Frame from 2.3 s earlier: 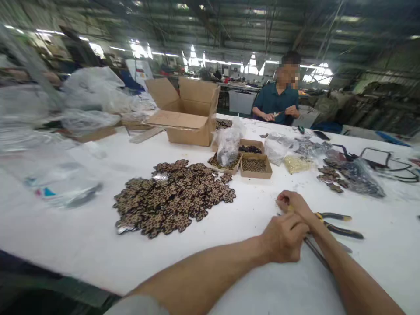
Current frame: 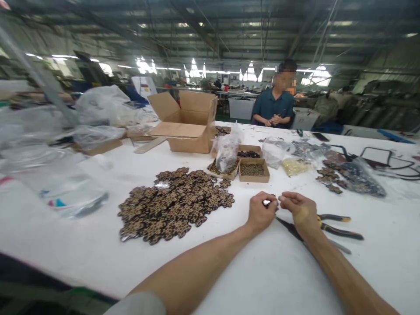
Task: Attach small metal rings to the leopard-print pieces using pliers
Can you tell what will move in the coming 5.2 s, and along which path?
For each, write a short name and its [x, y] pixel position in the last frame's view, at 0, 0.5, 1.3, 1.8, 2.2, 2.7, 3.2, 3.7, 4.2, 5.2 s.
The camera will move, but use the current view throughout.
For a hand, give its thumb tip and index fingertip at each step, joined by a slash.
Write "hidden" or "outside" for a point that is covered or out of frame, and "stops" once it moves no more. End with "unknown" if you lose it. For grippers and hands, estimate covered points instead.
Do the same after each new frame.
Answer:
leopard-print flower-shaped piece: [268, 203] [272, 203] [276, 207] [280, 202] [281, 205] [276, 202] [275, 200] [278, 201] [282, 203] [283, 204]
right hand: [284, 198]/[286, 195] [284, 199]/[284, 197] [285, 204]/[286, 208] [289, 196]/[289, 199] [288, 199]/[287, 199] [288, 197]/[288, 200] stops

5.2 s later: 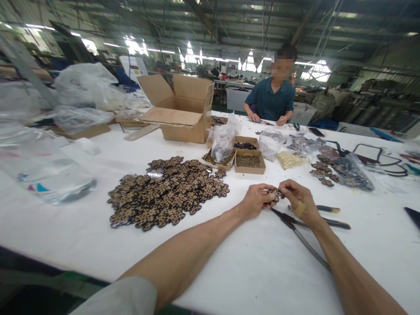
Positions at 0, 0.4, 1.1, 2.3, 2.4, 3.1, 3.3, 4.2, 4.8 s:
leopard-print flower-shaped piece: [274, 195] [276, 195] [274, 195] [263, 195] [263, 196] [266, 198] [263, 196] [259, 190] [251, 187]
grey metal pliers: [297, 227] [297, 227] [297, 227] [297, 227] [297, 227] [297, 227] [299, 229] [300, 229] [284, 214]
left hand: [278, 195]/[277, 190] [278, 195]/[278, 192] [276, 196]/[277, 194] [269, 186]/[267, 191] [269, 184]/[267, 191] [271, 190]/[269, 192] [268, 187]/[266, 189] [263, 183]/[259, 186] [257, 180]/[252, 183]
right hand: [283, 189]/[282, 191] [283, 189]/[282, 190] [281, 189]/[280, 188] [282, 188]/[280, 190] [280, 189]/[279, 192] [285, 216]/[289, 208] [292, 227]/[294, 217] [309, 222]/[300, 219] [287, 218]/[291, 218]

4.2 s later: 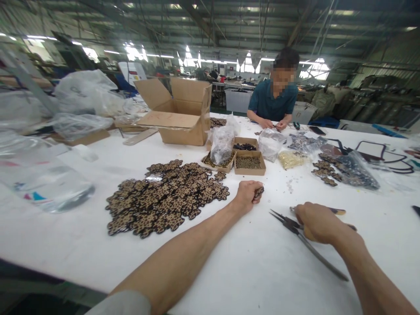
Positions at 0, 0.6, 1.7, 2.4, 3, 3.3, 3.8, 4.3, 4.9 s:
leopard-print flower-shaped piece: [259, 192] [251, 189] [254, 192] [253, 189] [250, 189] [248, 189] [247, 192] [250, 198] [253, 205]
grey metal pliers: [303, 233] [286, 217] [274, 216] [270, 213] [270, 213] [268, 214] [266, 216] [283, 208] [283, 200]
left hand: [263, 185]/[259, 188] [256, 182]/[252, 186] [258, 181]/[257, 183] [257, 179]/[254, 180] [256, 179]/[255, 177] [255, 178]/[256, 180] [255, 179]/[256, 181] [252, 187]/[253, 187] [254, 189]/[256, 184]
right hand: [313, 225]/[303, 222] [289, 221]/[293, 221] [283, 230]/[276, 219] [276, 225]/[271, 217] [275, 223]/[271, 216] [274, 225]/[271, 218] [264, 225]/[258, 220] [277, 205]/[272, 207] [273, 201]/[274, 198]

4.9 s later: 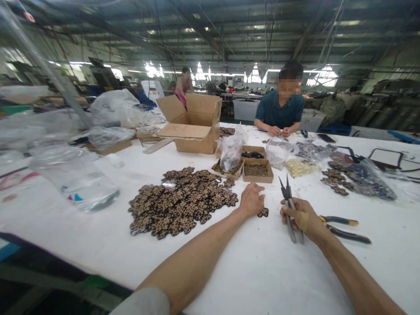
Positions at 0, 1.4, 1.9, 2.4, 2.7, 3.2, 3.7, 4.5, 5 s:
grey metal pliers: [291, 206] [311, 202] [309, 206] [309, 204] [303, 206] [296, 208] [294, 208] [298, 207] [295, 209]
small metal ring: hidden hidden hidden hidden hidden [270, 173] [280, 175] [287, 175] [285, 178]
left hand: [263, 195]/[265, 190] [276, 187]/[277, 186] [279, 188]/[281, 187] [278, 192]/[281, 189] [264, 183]/[268, 181] [269, 174]/[269, 172] [280, 175]/[277, 172] [287, 176]/[283, 173] [282, 176]/[282, 173]
right hand: [281, 207]/[282, 203] [303, 201]/[302, 196] [304, 205]/[301, 200] [303, 205]/[300, 199] [305, 214]/[297, 201] [303, 221]/[289, 203] [304, 226]/[286, 206] [310, 225]/[290, 204] [306, 227]/[286, 207]

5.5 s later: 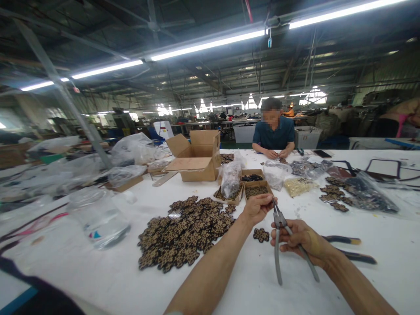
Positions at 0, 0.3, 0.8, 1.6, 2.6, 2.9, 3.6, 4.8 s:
grey metal pliers: [283, 230] [283, 230] [292, 224] [312, 216] [311, 216] [312, 220] [294, 254] [303, 249]
small metal ring: [274, 201] [274, 201] hidden hidden hidden hidden [278, 217] hidden
left hand: [272, 198]/[273, 196] [272, 199]/[273, 197] [284, 201]/[281, 204] [303, 244]/[296, 221] [306, 245]/[295, 221] [299, 208]/[291, 203] [279, 213]/[276, 210] [278, 221]/[276, 221]
right hand: [291, 245]/[275, 227] [291, 245]/[275, 228] [295, 234]/[286, 217] [301, 209]/[304, 209] [299, 208]/[304, 209] [303, 214]/[303, 214] [286, 256]/[282, 255] [294, 233]/[296, 234]

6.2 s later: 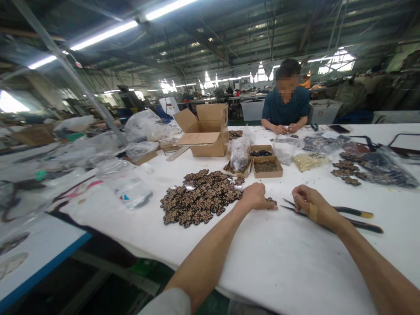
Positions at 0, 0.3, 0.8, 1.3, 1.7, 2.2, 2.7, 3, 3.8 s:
leopard-print flower-shaped piece: [271, 203] [271, 202] [279, 192] [280, 192] [280, 193] [280, 193] [279, 196] stops
left hand: [278, 209]/[266, 196] [275, 209]/[267, 198] [286, 195]/[281, 196] [285, 195]/[283, 197] [283, 196]/[282, 199] [282, 197]/[284, 197] [281, 196]/[287, 199] [282, 200]/[289, 201] [287, 204]/[288, 201]

